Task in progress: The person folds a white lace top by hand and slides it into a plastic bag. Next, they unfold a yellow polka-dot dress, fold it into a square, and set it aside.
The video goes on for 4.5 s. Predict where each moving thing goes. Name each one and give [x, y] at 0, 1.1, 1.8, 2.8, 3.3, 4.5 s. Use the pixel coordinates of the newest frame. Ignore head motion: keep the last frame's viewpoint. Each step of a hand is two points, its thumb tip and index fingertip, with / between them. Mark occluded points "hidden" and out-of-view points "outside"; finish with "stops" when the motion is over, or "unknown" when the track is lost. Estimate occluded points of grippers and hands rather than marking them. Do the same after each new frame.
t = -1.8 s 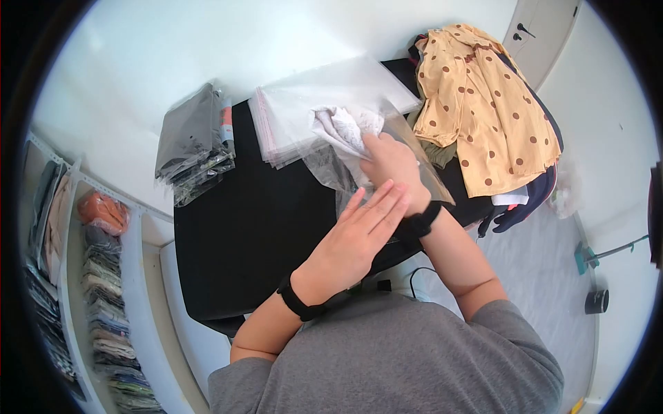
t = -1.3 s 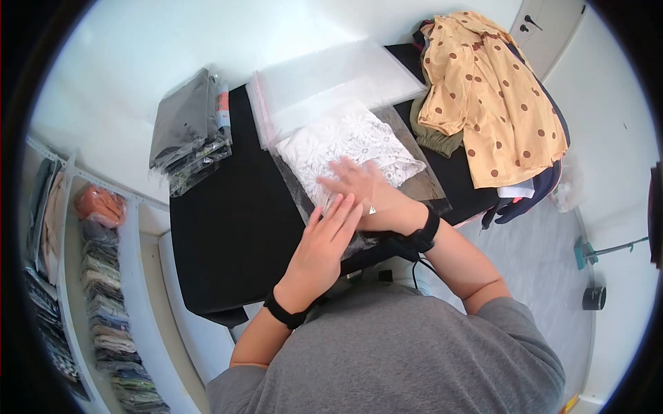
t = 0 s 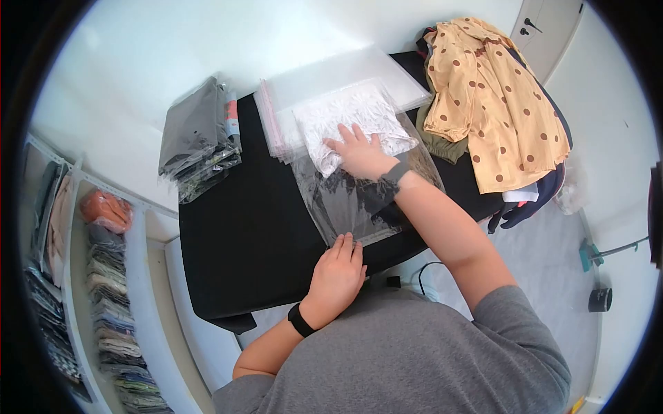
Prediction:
white lace top: [350, 122] [352, 137] [359, 178] [356, 191] [350, 187] [347, 182]
clear plastic bag: [360, 171] [365, 181] [367, 216] [360, 191] [357, 187] [347, 184]
left hand: [361, 268]/[359, 244] [295, 215]/[297, 216] [293, 262]/[303, 232] [291, 225]/[299, 243] [287, 224]/[292, 235] [349, 220]/[347, 186]
right hand: [348, 160]/[327, 141] [431, 164]/[434, 167] [442, 212]/[435, 191] [434, 199]/[436, 211] [372, 214]/[373, 188] [372, 208]/[363, 180]

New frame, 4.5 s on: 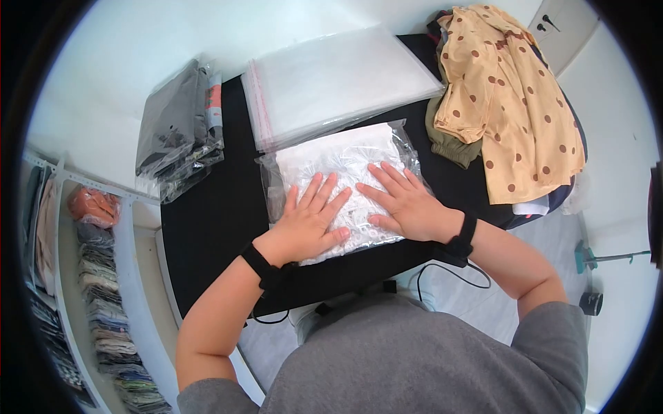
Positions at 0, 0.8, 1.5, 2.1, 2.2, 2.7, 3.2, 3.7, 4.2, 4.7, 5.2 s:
white lace top: [344, 188] [341, 184] [341, 180] [346, 190] [347, 202] [307, 198] [301, 192] [326, 202] stops
clear plastic bag: [344, 190] [341, 186] [341, 183] [346, 191] [347, 203] [307, 197] [299, 195] [326, 204] stops
left hand: [344, 233]/[343, 192] [324, 219]/[329, 178] [314, 255]/[317, 226] [293, 244]/[298, 231] [284, 249]/[289, 239] [206, 208]/[212, 181] [208, 214]/[219, 212] [247, 209]/[250, 214] stops
right hand: [372, 220]/[362, 186] [376, 203]/[358, 173] [377, 203]/[359, 174] [447, 226]/[422, 198] [457, 246]/[428, 201] [386, 196]/[380, 191] [393, 155]/[385, 167] [391, 174]/[387, 182] [391, 130]/[394, 138] [382, 124]/[384, 130] [385, 174]/[394, 179]

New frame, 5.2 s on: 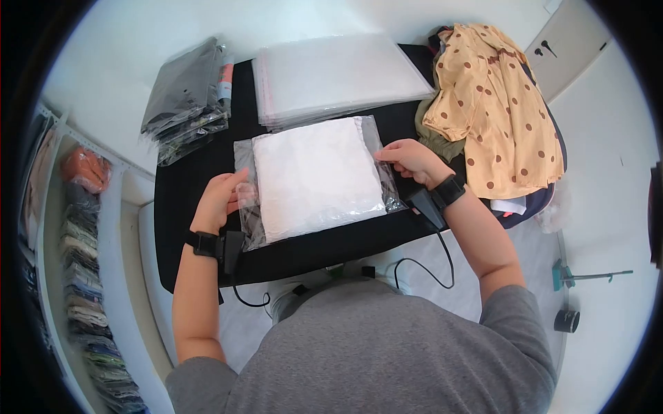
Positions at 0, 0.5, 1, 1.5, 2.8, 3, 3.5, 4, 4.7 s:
white lace top: [316, 179] [318, 181] [319, 184] [190, 62] stops
clear plastic bag: [316, 180] [318, 182] [318, 185] [183, 67] stops
yellow polka-dot dress: [493, 110] [493, 110] [493, 110] [493, 110] [493, 110] [493, 110] [499, 106] [546, 121] [461, 156]
left hand: [245, 172]/[245, 179] [251, 162]/[265, 167] [268, 177]/[278, 173] [135, 92]/[145, 84] [230, 131]/[232, 136] [237, 131]/[237, 137] [242, 130]/[241, 135] [332, 189]/[317, 100] [368, 222]/[385, 216]
right hand: [375, 157]/[383, 163] [377, 159]/[376, 162] [378, 157]/[378, 160] [398, 145]/[387, 156] [409, 144]/[404, 145] [454, 92]/[453, 89] [497, 67]/[493, 65] [462, 116]/[431, 79] [479, 169]/[468, 166]

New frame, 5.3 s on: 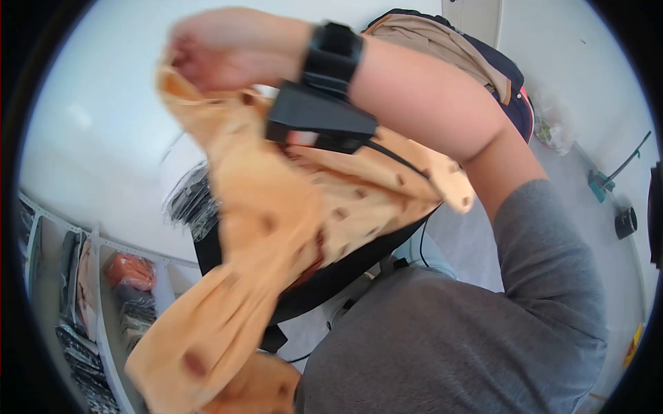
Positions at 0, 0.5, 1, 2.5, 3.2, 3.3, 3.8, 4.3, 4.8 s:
yellow polka-dot dress: [290, 217] [180, 241] [358, 142] [339, 192] [310, 157] [312, 155] [315, 184] [327, 192] [320, 206]
left hand: [215, 141]/[224, 132] [302, 362]/[303, 335] [468, 147]/[458, 105] [219, 224]/[221, 223] [177, 144]/[175, 150] [184, 138]/[180, 143] [236, 250]/[232, 250] [258, 226]/[259, 223] [246, 297]/[255, 301]

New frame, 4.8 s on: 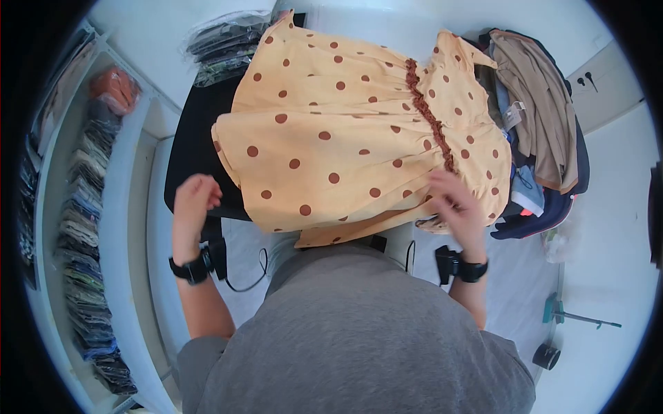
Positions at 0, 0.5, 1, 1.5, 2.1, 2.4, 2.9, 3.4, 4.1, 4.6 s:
yellow polka-dot dress: [358, 135] [365, 146] [365, 177] [354, 176] [329, 147] [340, 123] [354, 113] [358, 111] [368, 114] [377, 128]
left hand: [210, 178]/[217, 187] [302, 222]/[300, 213] [252, 267]/[253, 237] [185, 260]/[190, 231] [197, 245]/[199, 238] [174, 231]/[177, 230] [219, 199]/[220, 188] [225, 195]/[226, 186] [223, 196]/[222, 189] [237, 206]/[228, 183]
right hand: [434, 204]/[431, 184] [503, 199]/[512, 201] [507, 207]/[500, 204] [514, 206]/[522, 191] [408, 98]/[417, 90] [442, 48]/[445, 42] [452, 28]/[460, 27] [472, 38]/[477, 44] [505, 135]/[507, 135] [508, 199]/[495, 192]

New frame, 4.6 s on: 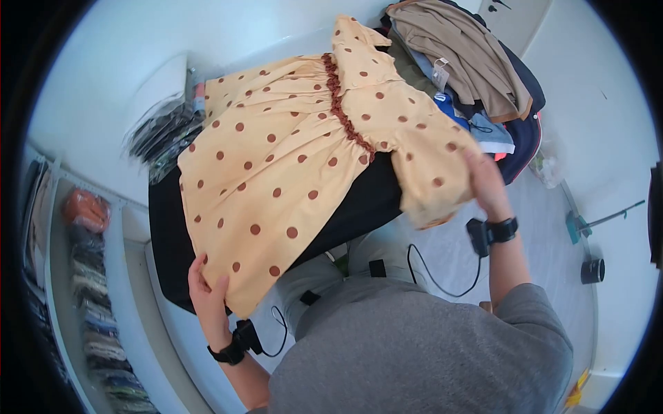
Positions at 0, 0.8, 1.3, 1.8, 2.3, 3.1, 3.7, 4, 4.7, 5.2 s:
yellow polka-dot dress: [307, 151] [312, 182] [305, 170] [310, 173] [310, 188] [303, 166] [300, 161] [298, 164] [300, 151] [308, 139]
left hand: [220, 275]/[205, 257] [232, 304]/[228, 287] [220, 296]/[220, 273] [235, 279]/[247, 265] [246, 291]/[253, 276] [216, 264]/[215, 276] [221, 280]/[226, 257] [237, 297]/[245, 287] [177, 175]/[184, 167] [220, 126]/[223, 121]
right hand: [466, 150]/[451, 151] [411, 211]/[395, 182] [400, 201]/[379, 197] [408, 194]/[396, 181] [414, 198]/[399, 184] [387, 167]/[397, 166] [374, 208]/[359, 191] [410, 183]/[397, 175] [399, 185]/[400, 183] [397, 191]/[394, 185]

